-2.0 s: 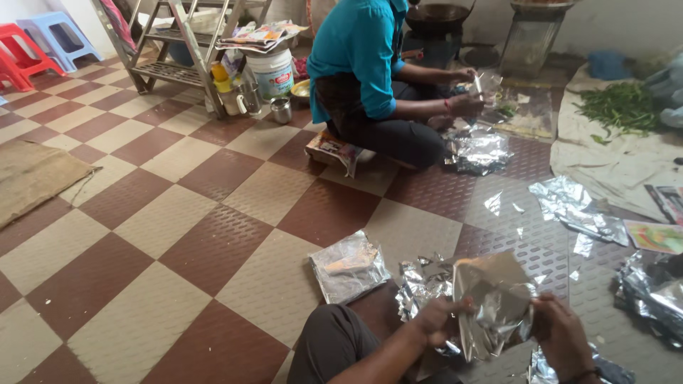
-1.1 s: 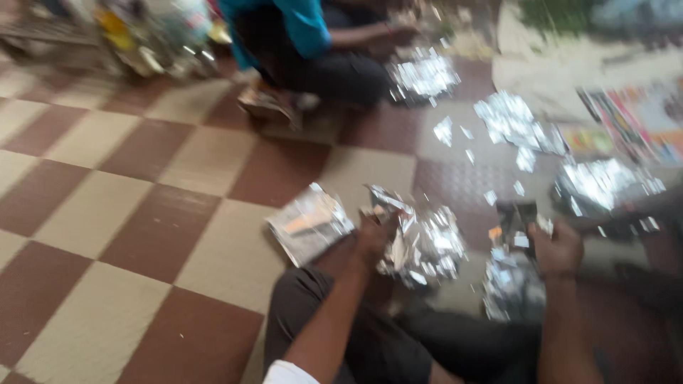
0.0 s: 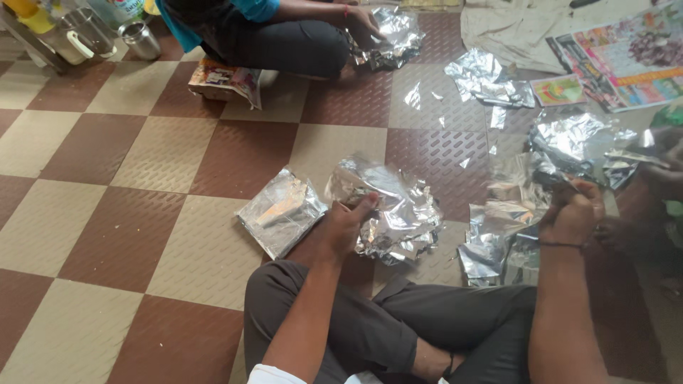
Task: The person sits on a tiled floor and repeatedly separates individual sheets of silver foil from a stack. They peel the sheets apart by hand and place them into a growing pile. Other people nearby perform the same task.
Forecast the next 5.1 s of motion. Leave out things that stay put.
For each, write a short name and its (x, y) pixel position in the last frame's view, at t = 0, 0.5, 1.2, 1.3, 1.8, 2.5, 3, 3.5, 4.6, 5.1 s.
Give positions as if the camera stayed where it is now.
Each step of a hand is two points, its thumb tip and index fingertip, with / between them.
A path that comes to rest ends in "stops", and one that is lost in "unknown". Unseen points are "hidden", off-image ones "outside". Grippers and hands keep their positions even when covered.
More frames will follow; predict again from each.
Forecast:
bunch of crinkled foil sheets: (518, 192) (404, 222) (424, 211) (415, 216) (419, 208) (475, 224) (401, 246) (427, 197) (476, 202) (389, 216)
left hand: (374, 200)/(377, 198) (411, 235)/(407, 229) (393, 211)/(387, 216) (386, 203)/(376, 214) (371, 195)/(365, 201) (385, 200)/(373, 218) (396, 211)/(388, 217) (369, 193)/(364, 192) (374, 196)/(363, 186) (385, 191)/(375, 191)
right hand: (561, 186)/(562, 177) (426, 227)/(423, 211) (452, 206)/(456, 192) (449, 205)/(458, 188) (455, 203)/(456, 195) (487, 201)/(484, 200) (405, 226)/(405, 220) (468, 193)/(467, 187) (493, 193)/(494, 180) (398, 242)/(383, 230)

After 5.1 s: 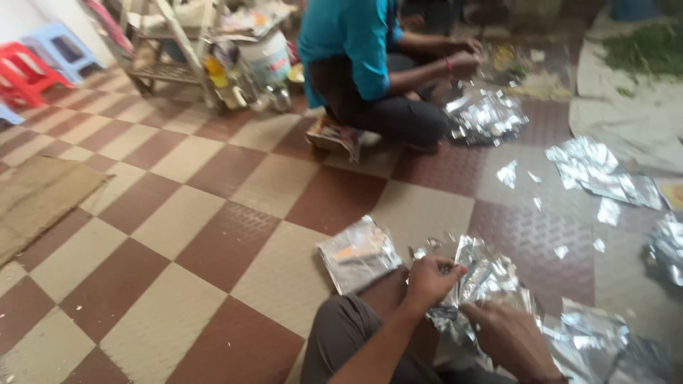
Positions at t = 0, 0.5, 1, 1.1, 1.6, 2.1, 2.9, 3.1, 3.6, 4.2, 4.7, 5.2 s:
bunch of crinkled foil sheets: (470, 293) (468, 279) (596, 318) (594, 311) (583, 307) (499, 303) (476, 284) (476, 297) (491, 301) (563, 321) (511, 314) (518, 292)
silver foil sheet: hidden hidden (498, 294) (485, 284) (479, 292) hidden hidden hidden hidden hidden hidden hidden
left hand: (470, 267)/(458, 264) (433, 252)/(427, 251) (465, 273)/(467, 256) (461, 266)/(462, 238) (466, 277)/(474, 251) (508, 298)/(509, 264) (474, 255)/(477, 258) (456, 252)/(454, 237) (468, 269)/(463, 271) (444, 262)/(436, 260) (499, 285)/(499, 290) (484, 270)/(487, 272)
right hand: (476, 324)/(461, 307) (529, 300)/(528, 285) (621, 289)/(623, 286) (623, 288)/(626, 286) (608, 285)/(610, 284) (536, 281)/(525, 280) (498, 287)/(500, 261) (501, 297)/(504, 298) (508, 302)/(522, 277) (578, 285)/(578, 285) (518, 302)/(519, 283) (544, 307)/(538, 289)

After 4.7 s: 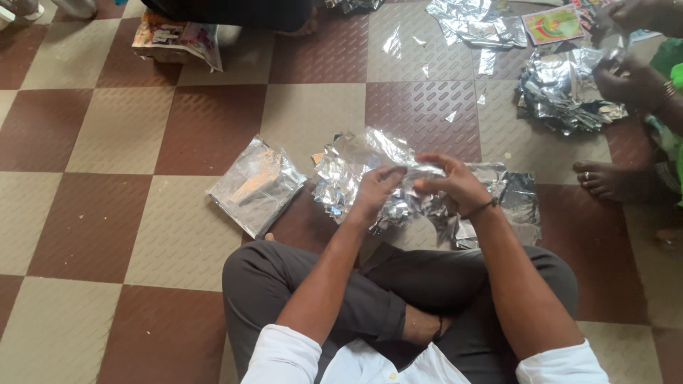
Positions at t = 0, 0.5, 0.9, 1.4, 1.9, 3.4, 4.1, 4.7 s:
bunch of crinkled foil sheets: (416, 192) (419, 170) (421, 179) (463, 187) (424, 196) (488, 156) (516, 113) (428, 138)
left hand: (402, 168)/(403, 171) (386, 159)/(389, 159) (390, 165)/(389, 163) (394, 163)/(390, 162) (402, 185)/(402, 185) (344, 264)/(340, 259) (275, 349)/(292, 317) (252, 357)/(250, 343)
right hand: (421, 182)/(419, 160) (442, 176)/(435, 160) (442, 183)/(434, 166) (462, 162)/(456, 143) (446, 175)/(442, 168) (529, 137)/(528, 129) (544, 128)/(539, 122) (455, 150)/(456, 145)

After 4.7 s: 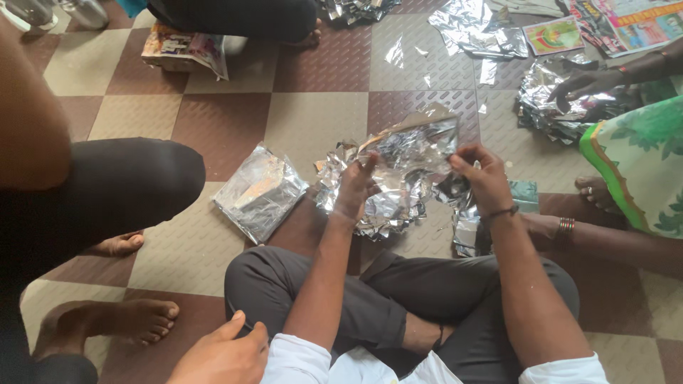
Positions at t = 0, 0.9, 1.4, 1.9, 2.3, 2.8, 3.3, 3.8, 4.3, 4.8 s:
bunch of crinkled foil sheets: (427, 149) (455, 189) (448, 172) (455, 175) (409, 182) (384, 182) (386, 198) (430, 162) (389, 216) (520, 148)
left hand: (253, 364)/(251, 349) (287, 312)/(327, 331) (300, 297)/(285, 329) (302, 318)/(344, 352) (297, 313)/(339, 346) (303, 294)/(314, 332) (290, 270)/(319, 295) (274, 283)/(294, 303) (277, 311)/(298, 319) (281, 329)/(314, 322)
right hand: (454, 160)/(454, 156) (452, 165)/(453, 163) (436, 155)/(435, 148) (470, 148)/(458, 149) (435, 166)/(428, 151) (406, 178)/(408, 154) (405, 169)/(420, 151) (459, 169)/(457, 156) (403, 196)/(402, 179) (554, 147)/(556, 145)

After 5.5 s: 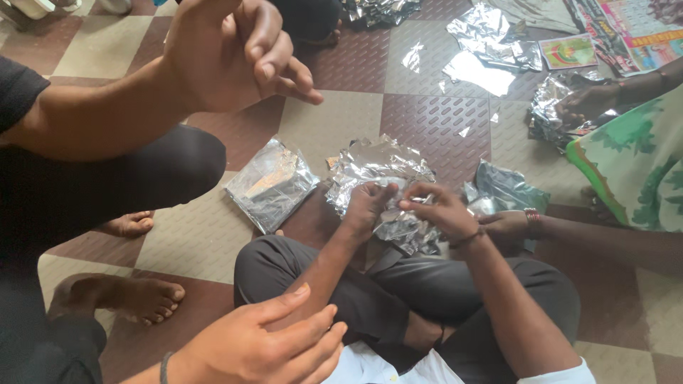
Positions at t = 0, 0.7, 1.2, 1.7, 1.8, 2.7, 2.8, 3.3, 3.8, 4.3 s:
bunch of crinkled foil sheets: (406, 224) (512, 152) (444, 247) (433, 216) (429, 216) (473, 218) (475, 228) (439, 280) stops
left hand: (309, 342)/(326, 339) (306, 366)/(320, 354) (311, 363)/(334, 355) (394, 205)/(394, 199) (392, 182)/(391, 180) (378, 195)/(380, 172) (381, 197)/(386, 173) (388, 185)/(363, 163) (407, 211)/(406, 201) (375, 167)/(364, 154)
right hand: (407, 205)/(406, 199) (567, 149)/(559, 139) (437, 220)/(429, 198) (462, 192)/(459, 190) (459, 191)/(456, 192) (476, 177)/(471, 172) (471, 191)/(463, 181) (405, 240)/(408, 215) (405, 246)/(408, 229) (405, 249)/(407, 229)

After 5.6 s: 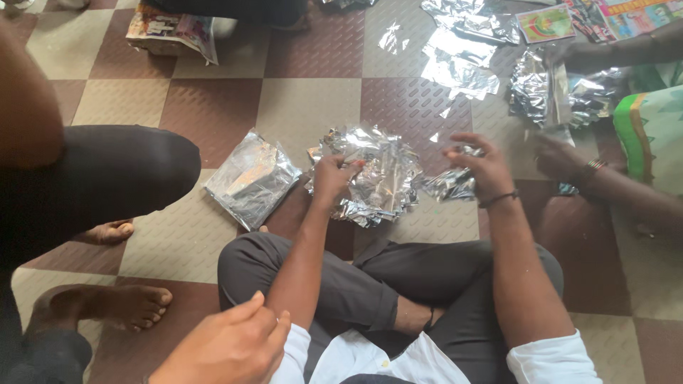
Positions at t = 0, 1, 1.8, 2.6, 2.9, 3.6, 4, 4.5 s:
bunch of crinkled foil sheets: (454, 181) (406, 177) (385, 188) (473, 139) (456, 150) (434, 165) (443, 185) (447, 186)
left hand: (364, 164)/(360, 163) (384, 168)/(383, 167) (364, 166)/(363, 168) (339, 155)/(326, 148) (355, 163)/(351, 150) (392, 161)/(369, 140) (363, 154)/(354, 153) (362, 159)/(353, 145)
right hand: (449, 158)/(450, 138) (421, 162)/(416, 143) (395, 182)/(393, 176) (497, 135)/(493, 126) (465, 148)/(461, 137) (459, 158)/(449, 142) (433, 158)/(429, 154) (437, 154)/(434, 153)

